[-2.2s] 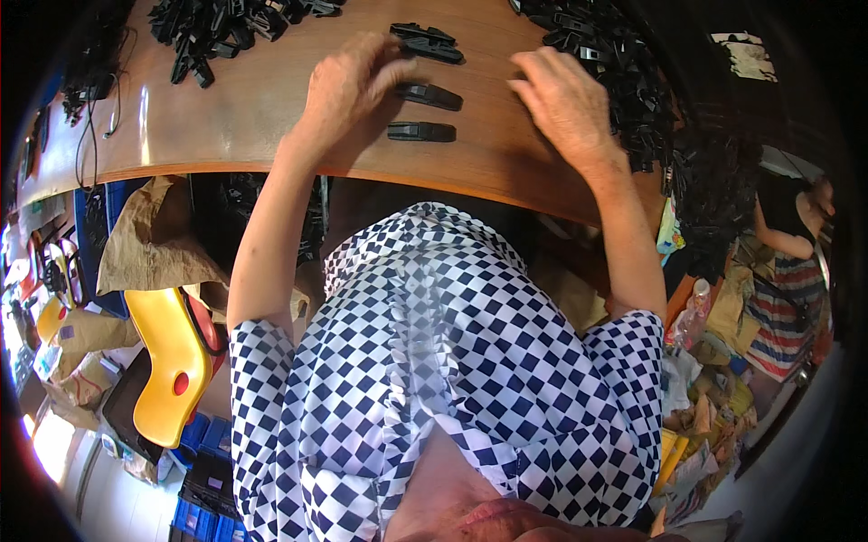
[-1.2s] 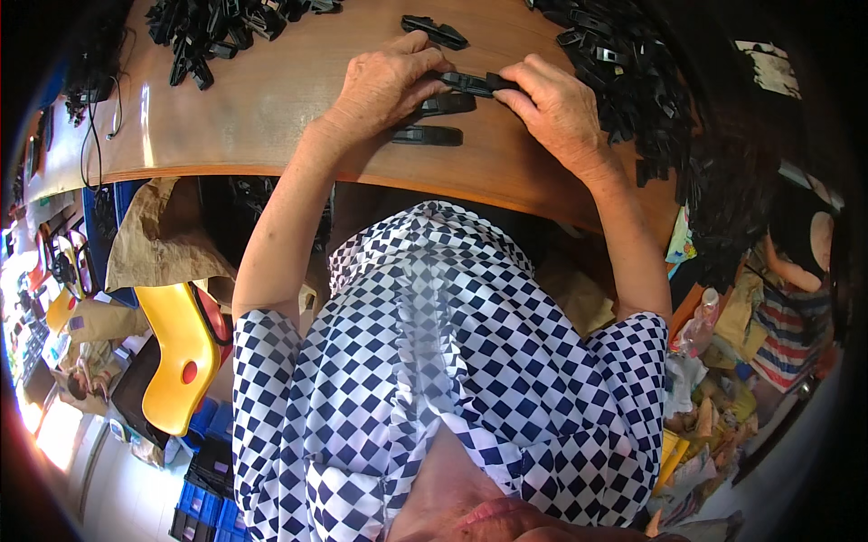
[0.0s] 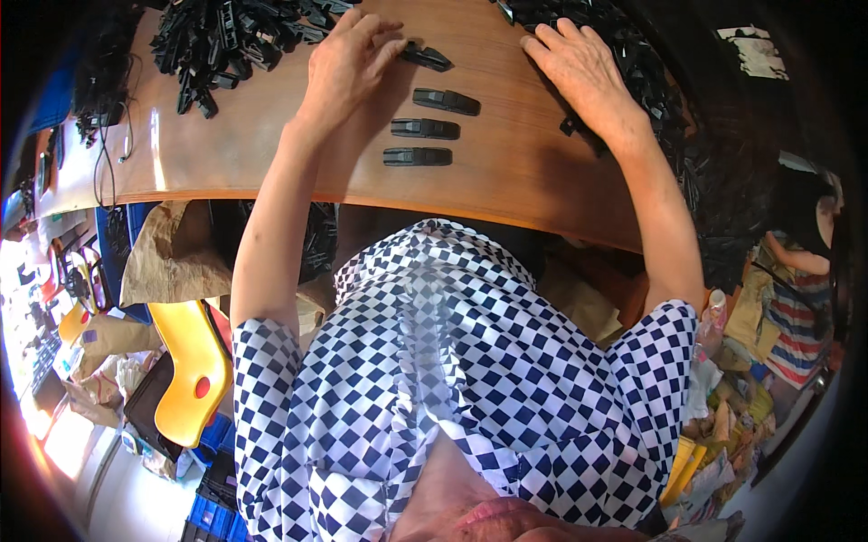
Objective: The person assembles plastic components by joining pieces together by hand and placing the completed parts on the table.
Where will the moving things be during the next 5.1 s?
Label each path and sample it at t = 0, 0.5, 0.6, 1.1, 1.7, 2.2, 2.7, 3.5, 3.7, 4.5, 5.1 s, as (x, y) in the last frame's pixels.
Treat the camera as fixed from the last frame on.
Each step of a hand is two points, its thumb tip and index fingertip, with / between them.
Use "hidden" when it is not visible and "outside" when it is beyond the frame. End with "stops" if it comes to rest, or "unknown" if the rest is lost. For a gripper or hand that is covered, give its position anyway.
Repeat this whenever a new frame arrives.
black plastic clip: (422, 56) (403, 38) (402, 33) (416, 47) (442, 61) (437, 80) (431, 68) stops
black plastic clip: hidden hidden hidden hidden hidden hidden hidden (427, 26) (444, 38) stops
small black plastic insert: hidden (490, 56) (498, 56) (477, 51) (472, 64) hidden hidden hidden hidden hidden hidden
left hand: (404, 47)/(402, 31) (403, 61)/(400, 49) (405, 54)/(407, 39) (407, 52)/(413, 25) (425, 67)/(428, 47) (420, 84)/(418, 68) (363, 28)/(354, 22) (436, 39)/(423, 29) (443, 52)/(437, 40) (436, 54)/(423, 39) (433, 53)/(417, 39)
right hand: (547, 59)/(532, 40) (499, 58)/(499, 42) (501, 62)/(501, 47) (476, 62)/(484, 48) (468, 74)/(488, 65) (525, 57)/(523, 44) (536, 45)/(525, 30) (561, 9)/outside (513, 27)/(521, 21) (539, 45)/(541, 32) (505, 36)/(514, 25)

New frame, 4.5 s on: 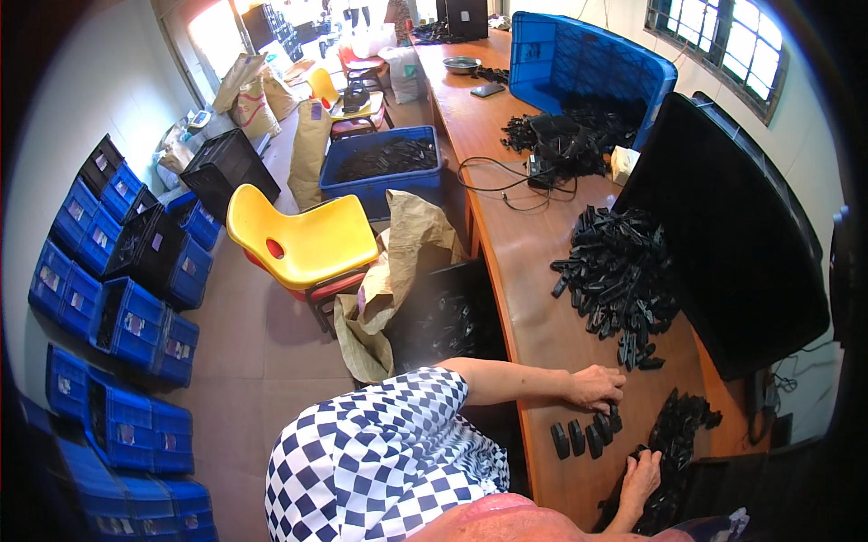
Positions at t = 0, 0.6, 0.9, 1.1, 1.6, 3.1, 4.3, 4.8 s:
black plastic clip: (613, 417) (614, 414) (613, 416) (614, 419) (600, 405) (603, 395) (594, 370) (594, 374)
small black plastic insert: hidden (632, 442) (635, 447) (633, 448) hidden (616, 422) (611, 405) hidden
left hand: (604, 415)/(612, 402) (604, 414)/(610, 399) (603, 413)/(610, 400) (604, 413)/(612, 402) (592, 403)/(601, 392) (596, 387)/(605, 385) (592, 368)/(598, 359) (591, 366)/(600, 359)
right hand: (632, 462)/(641, 458) (629, 443)/(639, 443) (631, 447)/(640, 448) (631, 448)/(640, 446) (608, 443)/(617, 439) (605, 427)/(613, 433) (597, 417)/(602, 420) (591, 404)/(595, 406)

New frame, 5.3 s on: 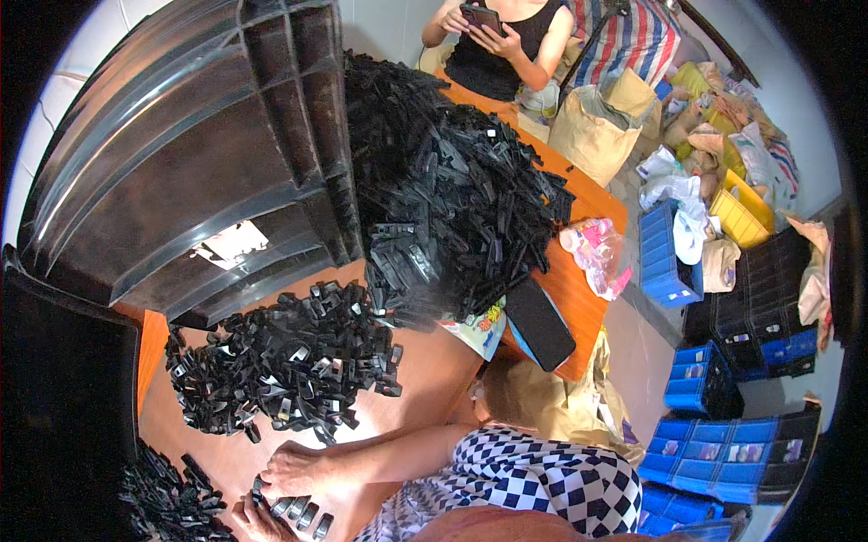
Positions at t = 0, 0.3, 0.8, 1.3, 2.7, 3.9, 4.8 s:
black plastic clip: (258, 489) (258, 492) (276, 522) (268, 514) (269, 527) stops
black plastic clip: hidden hidden hidden (217, 491) (231, 497) (253, 498) (261, 512)
black plastic clip: hidden hidden hidden (221, 530) (221, 530) (221, 530) (225, 466)
small black plastic insert: hidden hidden hidden hidden (275, 437) (263, 459) hidden
left hand: (257, 499)/(248, 490) (258, 499)/(250, 490) (267, 505)/(258, 493) (275, 484)/(265, 477) (236, 480)/(210, 464) (264, 473)/(251, 467) (229, 452)/(215, 446)
right hand: (280, 489)/(275, 482) (277, 478)/(273, 470) (266, 473)/(259, 459) (282, 465)/(273, 454) (281, 436)/(270, 431) (266, 462)/(262, 451) (264, 436)/(251, 424)

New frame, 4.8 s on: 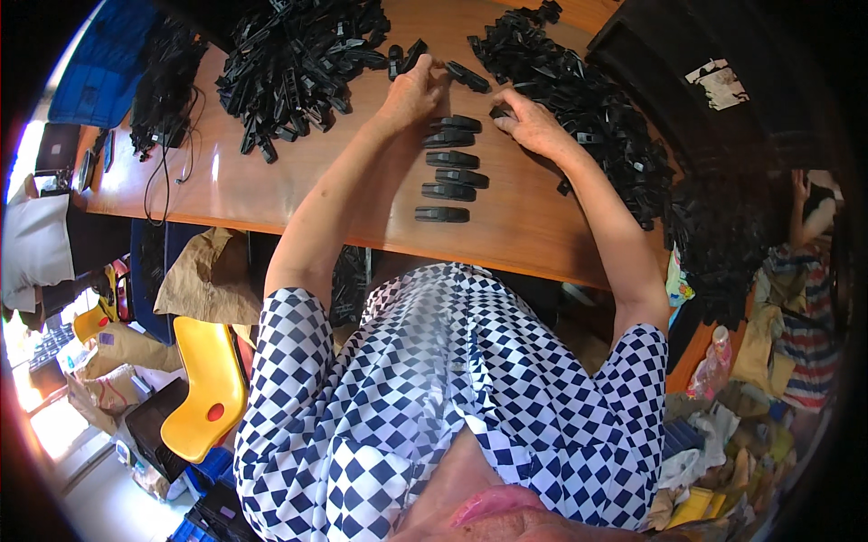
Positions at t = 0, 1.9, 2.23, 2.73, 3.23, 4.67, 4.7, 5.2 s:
black plastic clip: (467, 76) (455, 112) stops
black plastic clip: (414, 54) (414, 54) (443, 67) (446, 79) (464, 87) (465, 95) stops
black plastic clip: (395, 61) (395, 61) (395, 61) (395, 61) (395, 61) (425, 49) (427, 49) (464, 71)
left hand: (441, 84)/(440, 67) (440, 89)/(434, 76) (428, 74)/(427, 61) (443, 82)/(460, 63) (447, 93)/(453, 79) (423, 64)/(430, 53) (422, 62)/(430, 49) (455, 81)/(464, 64)
right hand: (496, 117)/(496, 100) (499, 86)/(510, 81) (496, 81)/(497, 73) (497, 112)/(503, 102) (488, 96)/(493, 87) (515, 61)/(507, 50) (515, 59)/(508, 50) (513, 69)/(505, 52)

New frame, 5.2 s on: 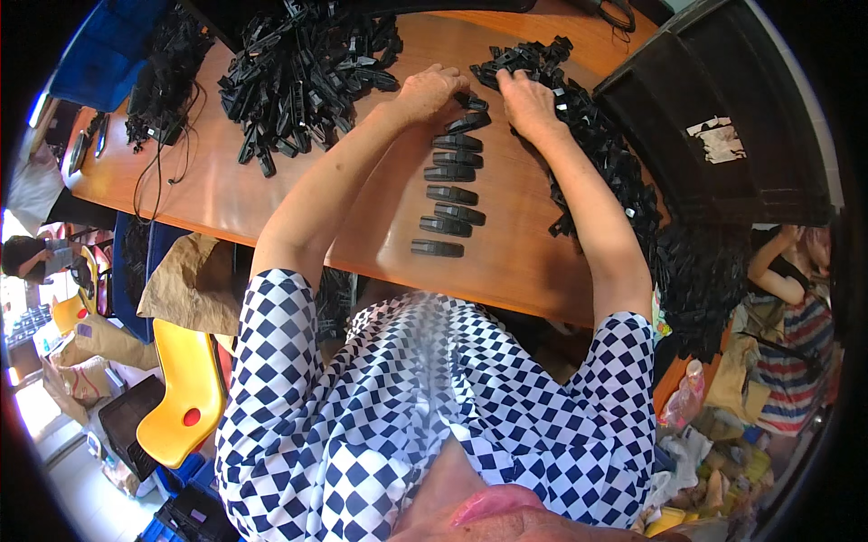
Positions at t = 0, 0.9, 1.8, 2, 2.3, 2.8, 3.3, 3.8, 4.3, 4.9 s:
black plastic clip: (437, 248) (437, 248) (437, 248) (437, 248) (437, 248) (381, 268) hidden hidden hidden hidden
black plastic clip: (445, 226) (445, 226) (445, 226) (445, 226) (445, 226) (374, 259) hidden hidden hidden hidden
black plastic clip: (460, 214) (460, 214) (460, 214) (460, 214) (460, 214) (371, 245) hidden hidden hidden hidden
black plastic clip: (452, 195) (452, 195) (452, 195) (452, 195) (446, 183) (355, 240) hidden hidden hidden hidden
black plastic clip: (450, 173) (450, 173) (450, 173) (450, 173) (442, 166) (343, 225) hidden hidden hidden hidden
black plastic clip: (458, 159) (458, 159) (458, 159) (458, 159) (446, 154) (343, 215) hidden hidden hidden hidden
black plastic clip: (457, 142) (457, 142) (457, 142) (457, 142) (445, 146) (343, 205) hidden hidden hidden hidden
black plastic clip: (468, 123) (468, 123) (468, 123) (468, 123) (448, 133) (348, 190) hidden hidden hidden hidden
black plastic clip: (469, 100) (462, 105) (460, 109) (447, 103) (451, 110) (354, 167) hidden hidden hidden hidden
small black plastic insert: hidden (491, 101) (476, 113) hidden hidden hidden hidden hidden hidden hidden
left hand: (455, 104)/(465, 88) (445, 111)/(447, 97) (446, 113)/(452, 102) (429, 125)/(426, 106) (429, 271)/(440, 280) (390, 221)/(401, 211) (338, 267)/(328, 271) (377, 306)/(371, 300) (383, 304)/(373, 296) unknown
right hand: (511, 97)/(506, 79) (493, 109)/(501, 97) (476, 115)/(484, 108) (463, 109)/(461, 91) (453, 105)/(455, 87) (363, 164)/(367, 144) (344, 209)/(332, 188) (391, 172)/(390, 156) (398, 161)/(398, 156) (405, 148)/(405, 146)

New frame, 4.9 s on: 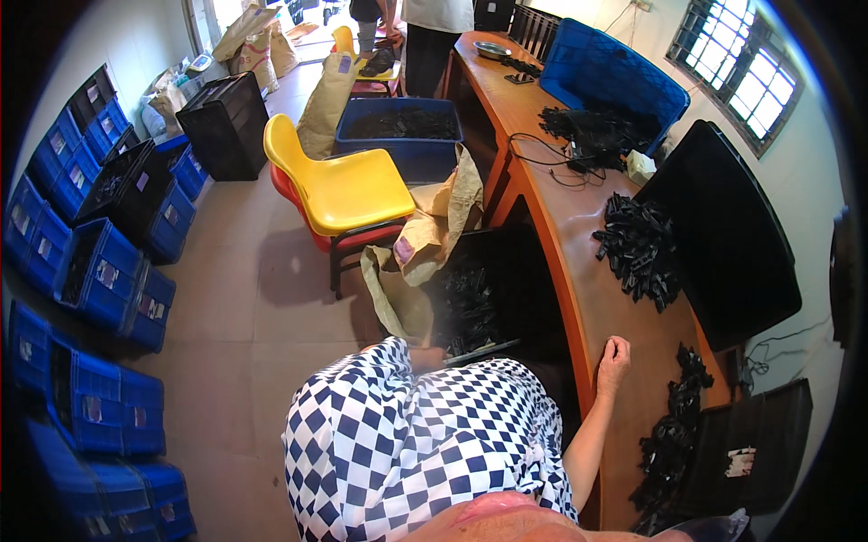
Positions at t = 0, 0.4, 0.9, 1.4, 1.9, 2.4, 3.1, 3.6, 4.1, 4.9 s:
black plastic clip: hidden hidden hidden hidden hidden hidden hidden (646, 324) (623, 380) (602, 412)
black plastic clip: hidden hidden hidden hidden hidden hidden hidden (649, 323) (630, 377) (628, 379)
small black plastic insert: hidden hidden hidden hidden hidden hidden (641, 402) (612, 423) (611, 427) (605, 428)
right hand: (612, 341)/(611, 340) (634, 369)/(637, 362) (656, 399)/(661, 395) (665, 408)/(676, 400) (655, 427)/(666, 421) (672, 421)/(681, 411) (640, 401)/(641, 400) (607, 422)/(611, 418) (604, 432)/(614, 433) (599, 430)/(609, 434)

